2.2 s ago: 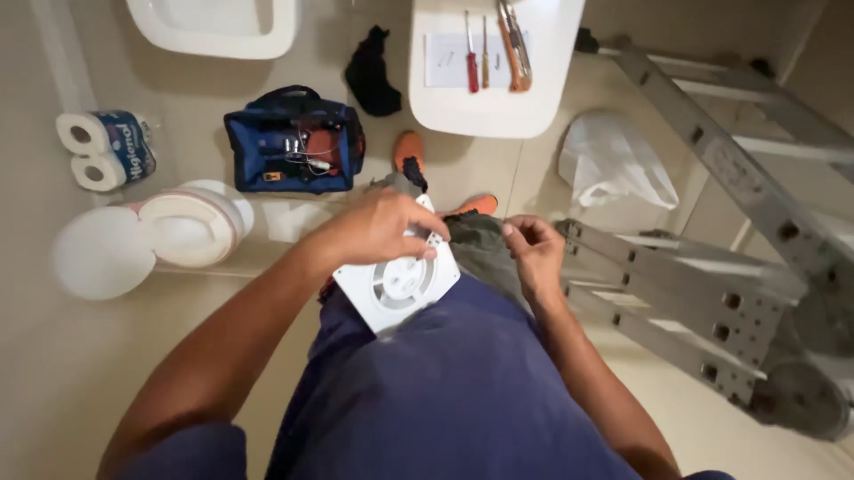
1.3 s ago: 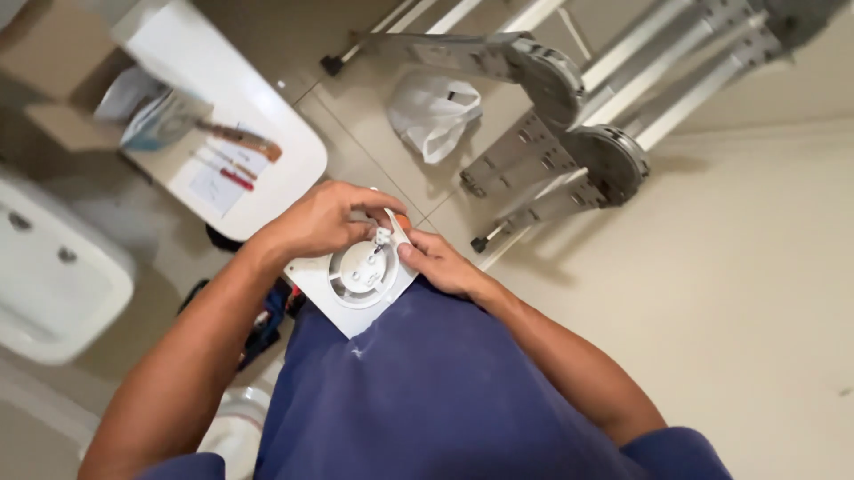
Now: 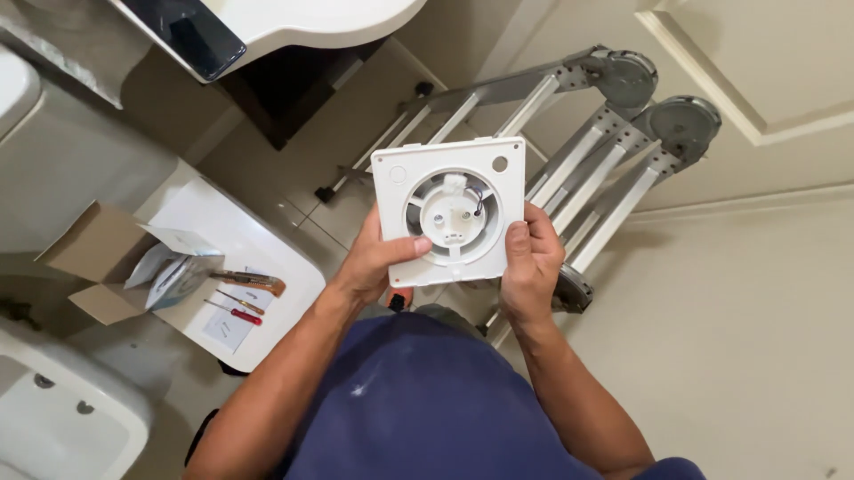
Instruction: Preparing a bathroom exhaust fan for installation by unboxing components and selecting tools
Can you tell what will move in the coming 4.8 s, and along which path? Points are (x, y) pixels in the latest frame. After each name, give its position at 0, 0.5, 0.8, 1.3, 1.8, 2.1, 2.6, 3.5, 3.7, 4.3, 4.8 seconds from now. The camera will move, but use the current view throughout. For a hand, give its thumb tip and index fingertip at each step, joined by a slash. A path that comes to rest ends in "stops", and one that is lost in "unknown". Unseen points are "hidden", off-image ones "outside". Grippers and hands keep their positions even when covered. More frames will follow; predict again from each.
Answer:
white square exhaust fan: (450, 213) (440, 149) (459, 137) (432, 104) (434, 101) (449, 129) (455, 137) (444, 119) (441, 119) (449, 126) (452, 126)
left hand: (437, 243)/(427, 184) (426, 178)/(409, 136) (434, 153)/(428, 102) (400, 110)/(410, 62) (405, 107)/(406, 54) (423, 136)/(414, 80) (436, 151)/(422, 84) (428, 133)/(420, 69) (422, 134)/(415, 69) (431, 140)/(420, 74) (441, 145)/(425, 71)
right hand: (525, 219)/(508, 204) (548, 227)/(554, 222) (497, 133)/(521, 109) (460, 80)/(457, 69) (484, 96)/(492, 72) (489, 125)/(503, 93) (486, 121)/(498, 101) (450, 118)/(462, 107) (449, 118)/(461, 107) (457, 129)/(469, 118) (459, 131)/(473, 121)

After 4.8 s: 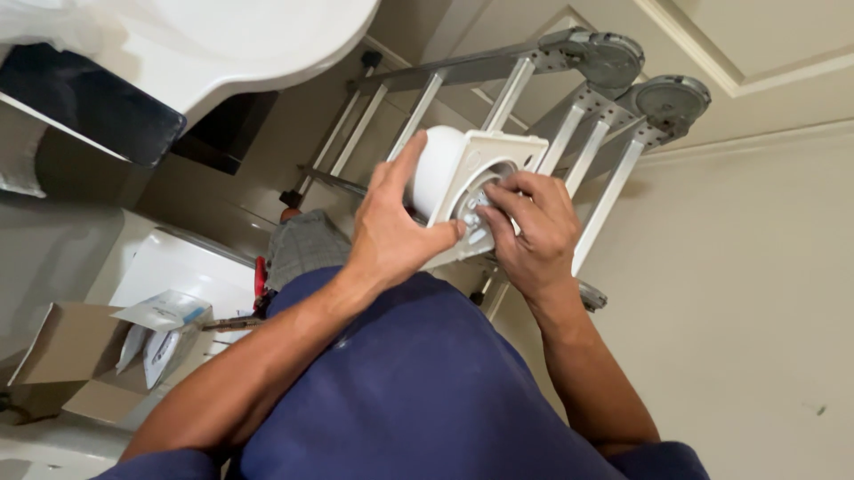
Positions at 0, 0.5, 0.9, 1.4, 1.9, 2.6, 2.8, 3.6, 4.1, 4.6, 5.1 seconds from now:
white square exhaust fan: (464, 195) (473, 194) (477, 185) (473, 174) (466, 173) (472, 174) (475, 175) (483, 170) (494, 161) (498, 158) (508, 164)
left hand: (460, 223)/(419, 131) (461, 215)/(420, 139) (463, 217)/(416, 131) (460, 215)/(406, 123) (455, 219)/(398, 124) (472, 225)/(420, 127) (473, 227)/(424, 129) (480, 219)/(434, 124) (490, 215)/(446, 117) (494, 214)/(455, 116) (484, 198)/(451, 102)
right hand: (475, 203)/(488, 188) (488, 195)/(487, 180) (518, 191)/(531, 176) (560, 179)/(552, 162) (550, 187)/(537, 175) (515, 195)/(507, 183) (530, 191)/(513, 182) (507, 190)/(516, 180) (514, 189)/(521, 182) (511, 186)/(523, 181) (549, 175)/(569, 157)

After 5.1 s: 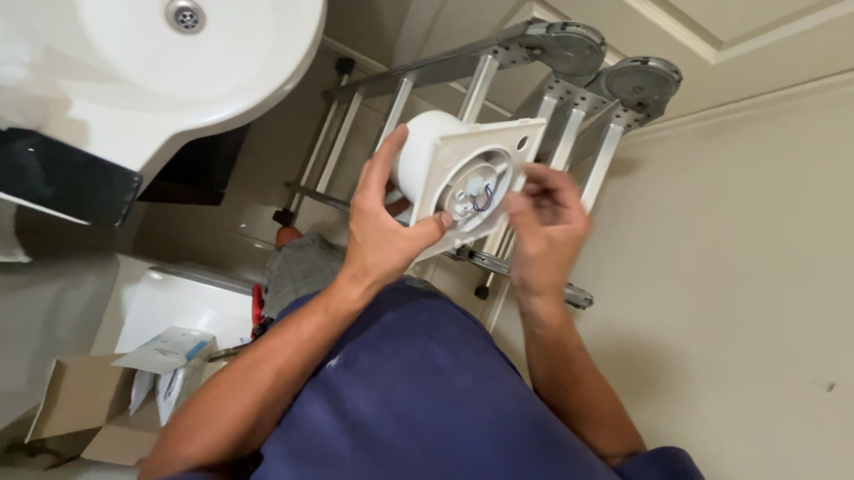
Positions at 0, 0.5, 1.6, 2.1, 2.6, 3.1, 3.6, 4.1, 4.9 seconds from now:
white square exhaust fan: (464, 181) (433, 181) (448, 206) (421, 204) (321, 135) (280, 140) (271, 184) (250, 172) (324, 340)
left hand: (444, 219)/(398, 126) (413, 217)/(379, 146) (448, 239)/(400, 152) (427, 226)/(386, 170) (328, 160)/(284, 124) (294, 167)/(244, 123) (286, 215)/(229, 165) (261, 208)/(214, 161) (327, 365)/(311, 337)
right hand: (507, 189)/(529, 165) (504, 189)/(500, 169) (455, 230)/(520, 173) (498, 213)/(531, 151) (525, 302)/(559, 249) (535, 291)/(543, 270) (536, 294)/(544, 276) (536, 295)/(544, 277) (445, 293)/(446, 296)

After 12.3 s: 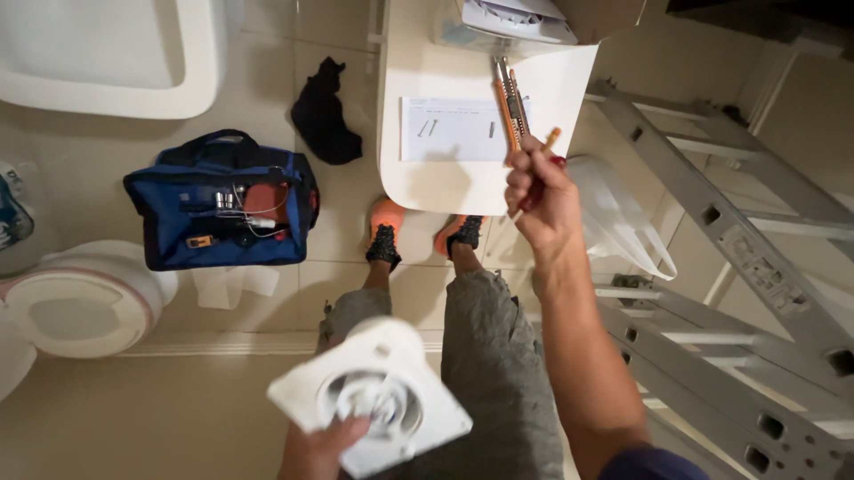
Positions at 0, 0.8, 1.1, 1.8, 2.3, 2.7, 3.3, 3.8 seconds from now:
white square exhaust fan: (374, 400) (463, 161) (463, 144) (466, 134) stops
pair of red and orange screwdrivers: (538, 173) (535, 177) (534, 166) (528, 184) (334, 306) (442, 268) (526, 116) hidden
small metal screws: hidden hidden hidden hidden hidden (295, 258) (368, 237) (383, 238)
left hand: (376, 407)/(355, 358) (458, 170)/(438, 151) (457, 150)/(438, 129) (384, 186)/(392, 171) (330, 238)/(354, 223) (253, 225)/(296, 187) (354, 198)/(377, 199) (370, 200)/(392, 201)
right hand: (535, 156)/(528, 145) (514, 164)/(512, 160) (514, 144)/(514, 148) (511, 181)/(507, 184) (322, 297)/(315, 294) (419, 277)/(416, 259) (504, 126)/(524, 91) (499, 109)/(509, 80)

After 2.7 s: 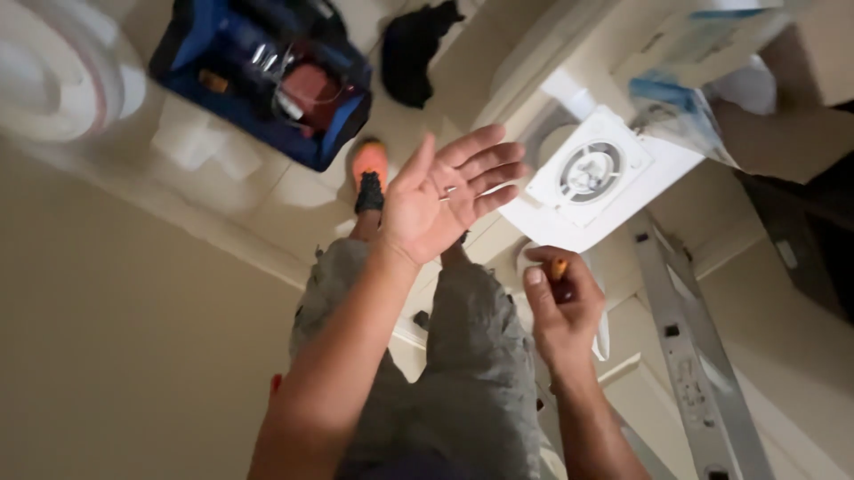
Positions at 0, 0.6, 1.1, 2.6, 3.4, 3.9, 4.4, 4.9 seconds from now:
pair of red and orange screwdrivers: (560, 277) (628, 183) hidden hidden hidden hidden hidden hidden
small metal screws: (447, 193) (472, 205) (479, 213) hidden hidden hidden hidden hidden
red and black cordless drill: hidden hidden hidden hidden hidden (144, 76) (222, 200) (221, 227)
left hand: (428, 137)/(503, 132) (482, 163)/(500, 177) (489, 173)/(505, 186) (271, 160)/(290, 152) (273, 145)/(280, 136) (123, 81)/(152, 75) (232, 210)/(246, 203) (226, 238)/(246, 228)
right hand: (532, 273)/(535, 256) (608, 179)/(639, 162) (612, 163)/(635, 145) (295, 40)/(291, 26) (265, 55)/(247, 31) (138, 55)/(128, 4) (311, 92)/(313, 84) (300, 85)/(343, 60)

